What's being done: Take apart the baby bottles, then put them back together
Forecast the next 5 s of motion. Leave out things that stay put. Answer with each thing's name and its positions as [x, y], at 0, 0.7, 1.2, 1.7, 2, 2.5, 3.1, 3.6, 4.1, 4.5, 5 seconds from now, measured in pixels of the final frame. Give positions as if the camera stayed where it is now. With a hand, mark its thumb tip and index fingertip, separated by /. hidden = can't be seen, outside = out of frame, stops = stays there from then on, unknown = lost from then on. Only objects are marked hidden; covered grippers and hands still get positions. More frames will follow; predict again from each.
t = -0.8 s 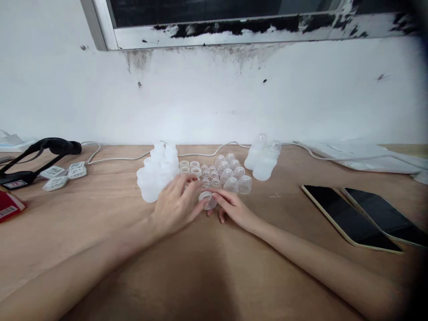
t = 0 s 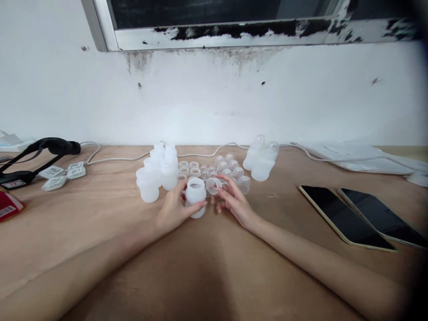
clear collar ring with teat: [214, 185] [215, 188] [215, 200] [217, 199] [216, 200] [218, 203] [218, 204] [222, 206] [207, 193] [202, 187] [202, 188]
frosted baby bottle body: [196, 197] [199, 196] [191, 208] [198, 201] [190, 206] [199, 203] [196, 208] [204, 206] [190, 200] [186, 196] [186, 196]
clear dome cap: [243, 185] [243, 185] [243, 185] [243, 185] [243, 185] [243, 185] [243, 185] [243, 185] [247, 188] [223, 187] [220, 186]
left hand: [205, 202]/[197, 187] [204, 209]/[200, 183] [200, 198]/[201, 213] [203, 211]/[203, 191] [199, 197]/[201, 213] [204, 214]/[202, 197] [208, 212]/[205, 206] [206, 215]/[206, 194] [194, 208]/[191, 195] [191, 201]/[189, 191] [190, 204]/[189, 191]
right hand: [218, 188]/[216, 177] [218, 196]/[215, 182] [224, 206]/[213, 201] [217, 201]/[214, 195] [218, 209]/[214, 199] [217, 198]/[216, 203] [214, 204]/[211, 199] [214, 189]/[220, 211] [248, 189]/[246, 181] [233, 187]/[226, 181] [229, 186]/[225, 182]

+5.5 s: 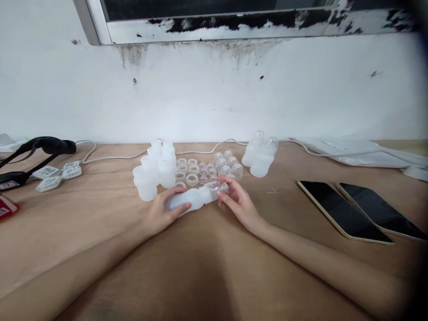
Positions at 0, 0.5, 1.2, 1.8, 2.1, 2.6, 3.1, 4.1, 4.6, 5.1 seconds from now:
clear collar ring with teat: [206, 194] [209, 198] [289, 162] [284, 159] stops
frosted baby bottle body: [185, 202] [186, 209] [279, 179] [274, 174] stops
clear dome cap: [218, 189] [218, 194] [295, 154] [291, 153] stops
clear collar ring: [180, 185] [180, 185] [180, 185] [180, 185] [180, 185] [180, 185] [180, 185] [190, 202] [192, 185] [193, 188]
clear silicone teat: hidden hidden [206, 188] [206, 188] [206, 188] [206, 188] [206, 188] [204, 198] [206, 199] [212, 188]
left hand: [189, 203]/[187, 191] [189, 195]/[196, 203] [192, 206]/[198, 209] [193, 213]/[198, 205] [192, 225]/[199, 202] unknown
right hand: [218, 193]/[217, 182] [216, 200]/[212, 187] [282, 154]/[288, 150] [266, 155]/[270, 136] [211, 222]/[199, 205] [213, 220]/[200, 204] unknown

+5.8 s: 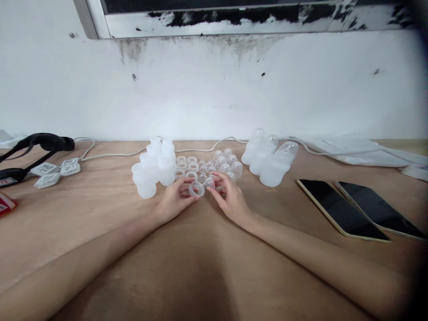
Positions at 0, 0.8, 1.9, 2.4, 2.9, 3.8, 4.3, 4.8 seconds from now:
clear collar ring: [197, 189] [198, 192] [202, 194] [200, 196] [201, 195] [203, 197] [198, 193] [199, 194]
clear silicone teat: [209, 183] [203, 189] [203, 192] [200, 195] [201, 193] [203, 196] [199, 192] [200, 193]
left hand: [200, 198]/[196, 182] [203, 201]/[198, 187] [203, 204]/[203, 186] [198, 196]/[198, 193] [199, 193]/[199, 193] [198, 200]/[198, 197] [195, 194]/[192, 193] [196, 195]/[194, 193]
right hand: [212, 189]/[210, 175] [208, 193]/[203, 190] [202, 197]/[198, 185] [202, 196]/[199, 191] [204, 193]/[199, 189] [207, 196]/[204, 196] [204, 196]/[195, 189] [204, 195]/[194, 187]

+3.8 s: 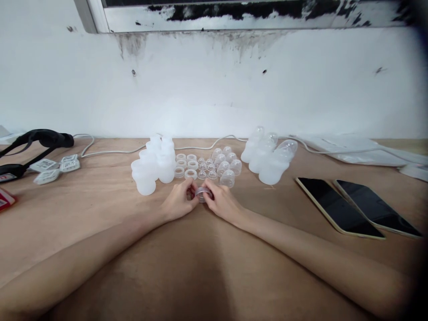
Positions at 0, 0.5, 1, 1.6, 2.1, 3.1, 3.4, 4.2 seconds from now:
clear collar ring: [201, 193] [197, 190] [198, 191] [200, 193] [202, 182] [206, 183] [211, 177] [214, 183]
clear silicone teat: [202, 193] [198, 190] [198, 190] [201, 192] [204, 181] [208, 181] [215, 177] [222, 182]
frosted baby bottle body: [144, 177] [144, 177] [144, 177] [144, 177] [144, 177] [187, 181] [187, 178] [189, 190]
left hand: [197, 197]/[197, 194] [194, 191]/[191, 190] [195, 192]/[193, 190] [198, 191]/[194, 194] [149, 181]/[134, 171] [191, 192]/[186, 180] [189, 188]/[187, 174] [190, 186]/[194, 189]
right hand: [206, 193]/[203, 193] [203, 193]/[194, 186] [203, 192]/[193, 184] [201, 190]/[192, 187] [204, 184]/[197, 174] [213, 180]/[208, 171] [215, 180]/[215, 171] [213, 192]/[209, 176]

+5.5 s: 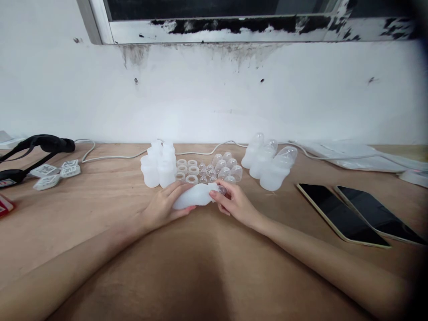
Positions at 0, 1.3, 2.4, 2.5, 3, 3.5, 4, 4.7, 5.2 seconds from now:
clear collar ring: [214, 192] [198, 175] [205, 185] [207, 188] [210, 196] [215, 192] [303, 181] [303, 176] [303, 176]
clear silicone teat: [221, 190] [205, 171] [213, 183] [214, 186] [218, 194] [224, 190] [260, 180] [309, 167] [309, 167]
frosted baby bottle body: [192, 197] [183, 186] [189, 192] [188, 194] [188, 205] [190, 204] [295, 195] [290, 188] [290, 188]
clear dome cap: [229, 181] [213, 195] [219, 183] [221, 184] [220, 192] [224, 189] [310, 171] [311, 166] [311, 166]
left hand: [192, 208]/[193, 186] [187, 194]/[181, 183] [191, 201]/[188, 188] [192, 203]/[188, 188] [194, 202]/[191, 203] [192, 193]/[202, 205] [195, 208]/[196, 201] [196, 215]/[201, 196] [198, 223]/[202, 197]
right hand: [209, 194]/[214, 196] [213, 195]/[210, 189] [225, 180]/[219, 175] [221, 185]/[217, 177] [216, 199]/[210, 188] [215, 204]/[212, 183] [293, 182]/[302, 167] [233, 195]/[229, 168] [205, 210]/[199, 195]

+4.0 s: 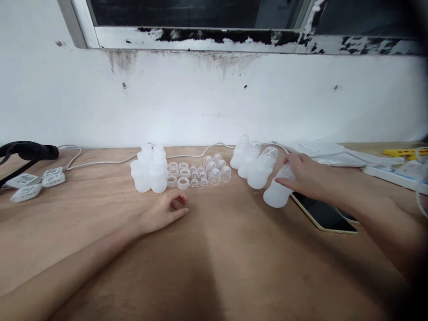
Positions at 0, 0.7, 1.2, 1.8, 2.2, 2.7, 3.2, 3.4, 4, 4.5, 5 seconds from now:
clear silicone teat: [245, 179] [287, 166] stops
frosted baby bottle body: [278, 192] [272, 186] stops
clear collar ring: [183, 183] [183, 183] [183, 183] [183, 183] [183, 183] [183, 182] [186, 199] [186, 200] [183, 194] stops
clear silicone teat: [195, 182] [195, 182] [195, 182] [195, 182] [195, 182] [194, 182] [196, 192] [196, 196] [198, 195] [202, 185] [202, 187]
left hand: [187, 210]/[187, 203] [188, 217]/[193, 198] [190, 224]/[193, 198] unknown
right hand: [276, 180]/[283, 166] [221, 195]/[217, 170] [197, 212]/[190, 197] [198, 211]/[190, 196] unknown

